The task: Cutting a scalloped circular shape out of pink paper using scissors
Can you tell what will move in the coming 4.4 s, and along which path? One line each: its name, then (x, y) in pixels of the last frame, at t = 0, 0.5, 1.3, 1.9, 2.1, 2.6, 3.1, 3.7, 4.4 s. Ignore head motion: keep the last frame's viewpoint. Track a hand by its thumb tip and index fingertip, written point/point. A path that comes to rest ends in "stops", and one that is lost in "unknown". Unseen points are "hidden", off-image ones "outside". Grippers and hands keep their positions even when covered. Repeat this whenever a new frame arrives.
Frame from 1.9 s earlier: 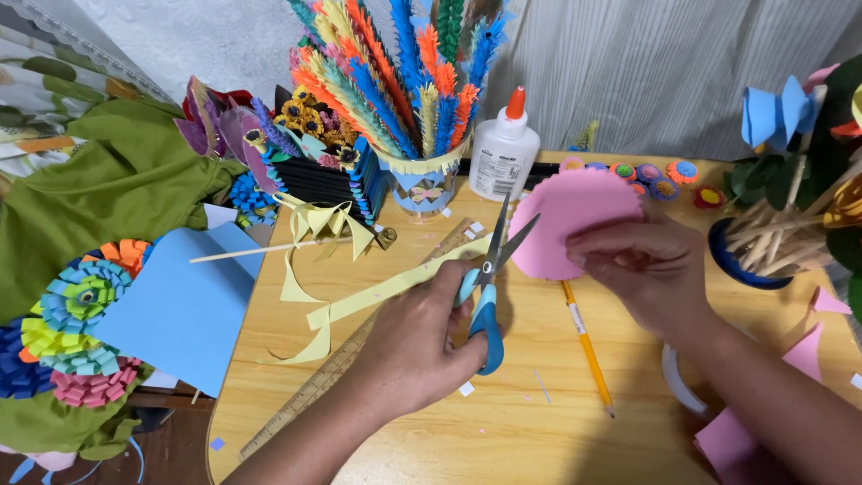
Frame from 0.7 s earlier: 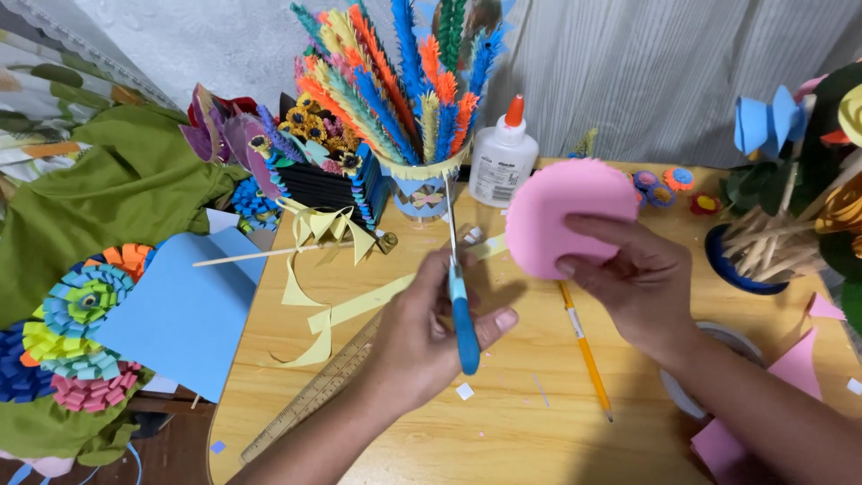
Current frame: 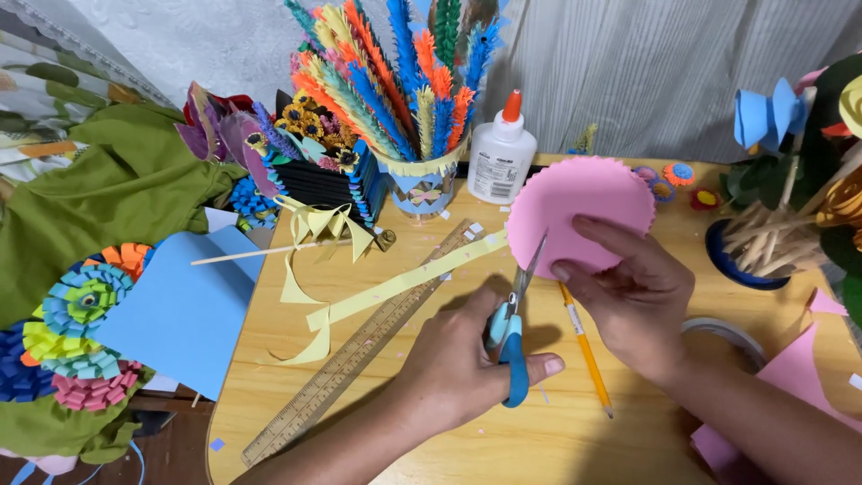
blue-handled scissors: (515, 313) (511, 310) (512, 308) (509, 306) (509, 303) (503, 298) (499, 289) (482, 260) (474, 257)
scalloped pink paper circle: (580, 218) (580, 229) (581, 229) (572, 233) (574, 232) (564, 236) (558, 229) (541, 195) (532, 195)
left hand: (559, 367)/(508, 332) (556, 356)/(512, 325) (532, 347)/(520, 318) (532, 333)/(522, 305) (531, 334)/(521, 303) (527, 327)/(514, 304) (523, 323)/(509, 301) (506, 296)/(483, 282) (501, 287)/(473, 285)
right hand: (558, 269)/(582, 225) (550, 280)/(570, 238) (548, 279)/(570, 238) (541, 285)/(560, 245) (544, 284)/(562, 243) (541, 284)/(555, 248) (535, 279)/(547, 242) (521, 253)/(528, 213) (515, 254)/(519, 210)

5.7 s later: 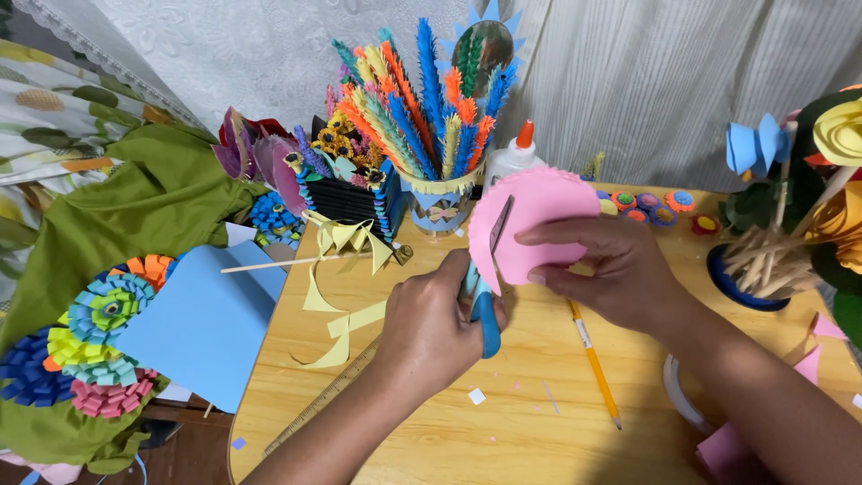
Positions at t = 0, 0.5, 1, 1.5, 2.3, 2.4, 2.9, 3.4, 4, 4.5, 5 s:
scalloped pink paper circle: (535, 226) (537, 228) (537, 234) (539, 239) (525, 231) (525, 230) (521, 236) (520, 241) (523, 244) (525, 248) (522, 239)
left hand: (501, 300)/(473, 298) (495, 299)/(475, 290) (478, 304)/(476, 270) (474, 306)/(479, 275) (490, 296)/(471, 275) (489, 295)/(470, 270) (487, 295)/(468, 289) (484, 297)/(467, 266) (468, 295)/(465, 254) stops
right hand: (538, 278)/(530, 239) (544, 280)/(533, 241) (551, 282)/(534, 244) (555, 284)/(537, 251) (529, 273)/(524, 237) (529, 272)/(524, 236) (531, 276)/(525, 242) (536, 278)/(527, 247) (543, 275)/(530, 243) (545, 279)/(527, 249) (530, 269)/(527, 233)

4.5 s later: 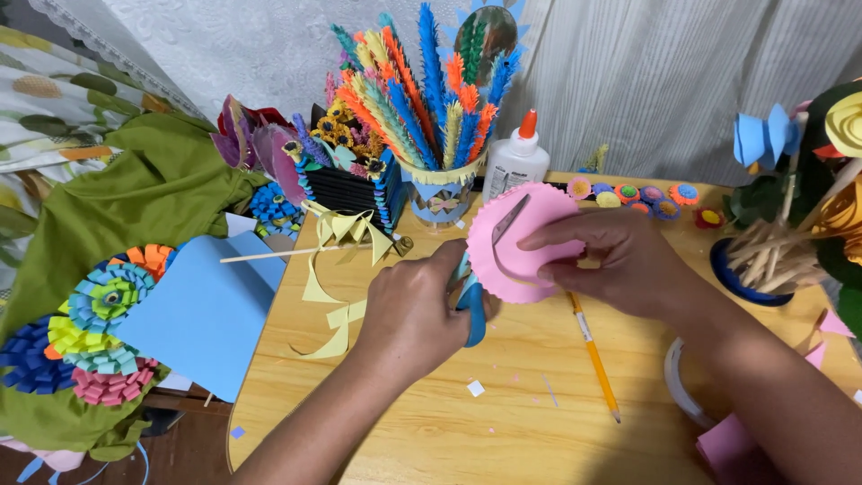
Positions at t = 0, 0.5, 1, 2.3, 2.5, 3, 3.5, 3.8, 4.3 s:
left hand: (463, 293)/(467, 249) (462, 288)/(462, 245) (464, 294)/(465, 252) (449, 302)/(458, 283) (452, 300)/(457, 281) (469, 299)/(464, 283) (465, 301)/(460, 283) (462, 303)/(462, 281) (451, 306)/(460, 271)
right hand: (546, 273)/(529, 241) (531, 262)/(529, 226) (536, 266)/(529, 230) (551, 262)/(539, 241) (547, 254)/(545, 220) (531, 261)/(535, 230) (531, 264)/(528, 234) (543, 261)/(538, 232) (541, 257)/(535, 237)

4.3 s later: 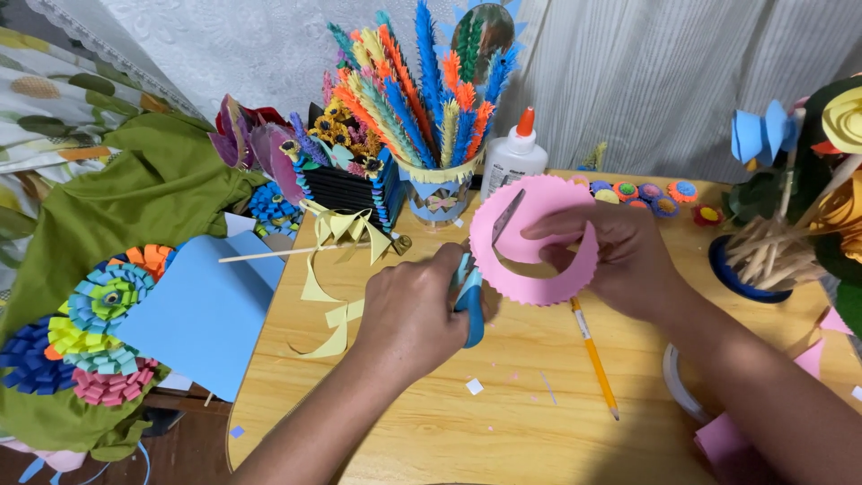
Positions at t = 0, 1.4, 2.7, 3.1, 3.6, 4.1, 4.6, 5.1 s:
scalloped pink paper circle: (533, 237) (542, 251) (543, 245) (545, 249) stops
left hand: (450, 304)/(459, 269) (455, 314)/(464, 280) (453, 315)/(466, 278) (453, 316)/(466, 278) (448, 318)/(470, 272) (451, 314)/(472, 264) (457, 318)/(472, 257) (465, 317)/(473, 259)
right hand: (540, 255)/(534, 235) (540, 270)/(529, 245) (526, 269)/(527, 246) (528, 270)/(525, 248) (545, 277)/(539, 259) (541, 272)/(528, 258) (526, 280)/(523, 259) (532, 286)/(529, 269)

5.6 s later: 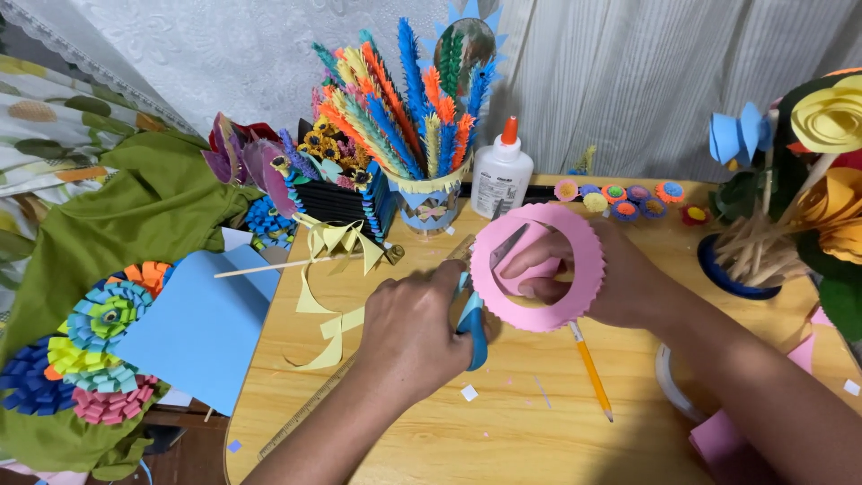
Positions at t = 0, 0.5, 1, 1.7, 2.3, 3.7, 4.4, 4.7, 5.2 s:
scalloped pink paper circle: (536, 263) (539, 266) (533, 248) (523, 246) (530, 249) (525, 245) stops
right hand: (520, 298)/(513, 276) (519, 294)/(509, 282) (534, 275)/(516, 259) (516, 284)/(513, 262) (522, 275)/(514, 251) (502, 273)/(507, 255) (518, 268)/(534, 278) (506, 272)/(523, 287) (507, 277)/(522, 286)

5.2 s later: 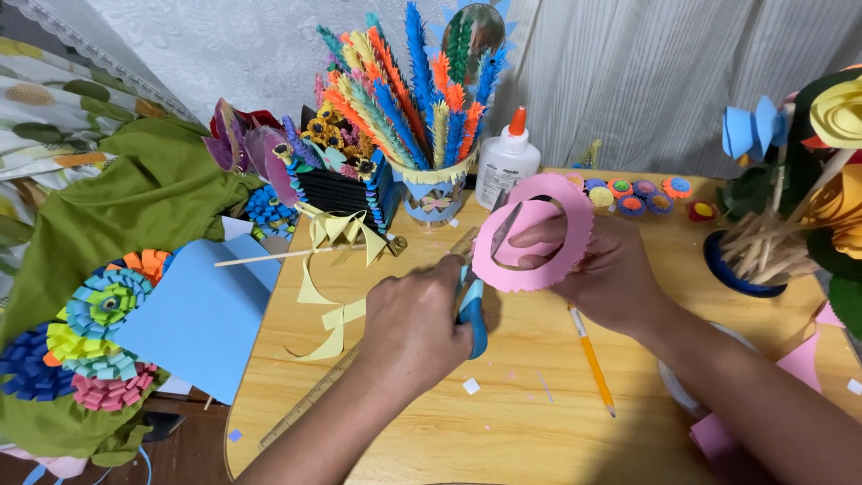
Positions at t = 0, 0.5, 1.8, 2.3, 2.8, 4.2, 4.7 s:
scalloped pink paper circle: (532, 233) (530, 242) (523, 249) (523, 247) (518, 246) (518, 250) (518, 254)
right hand: (514, 270)/(529, 278) (526, 273)/(524, 258) (518, 279)/(517, 266) (515, 272)/(517, 264) (513, 274)/(513, 262) (510, 276)/(509, 254) (505, 272)/(510, 255)

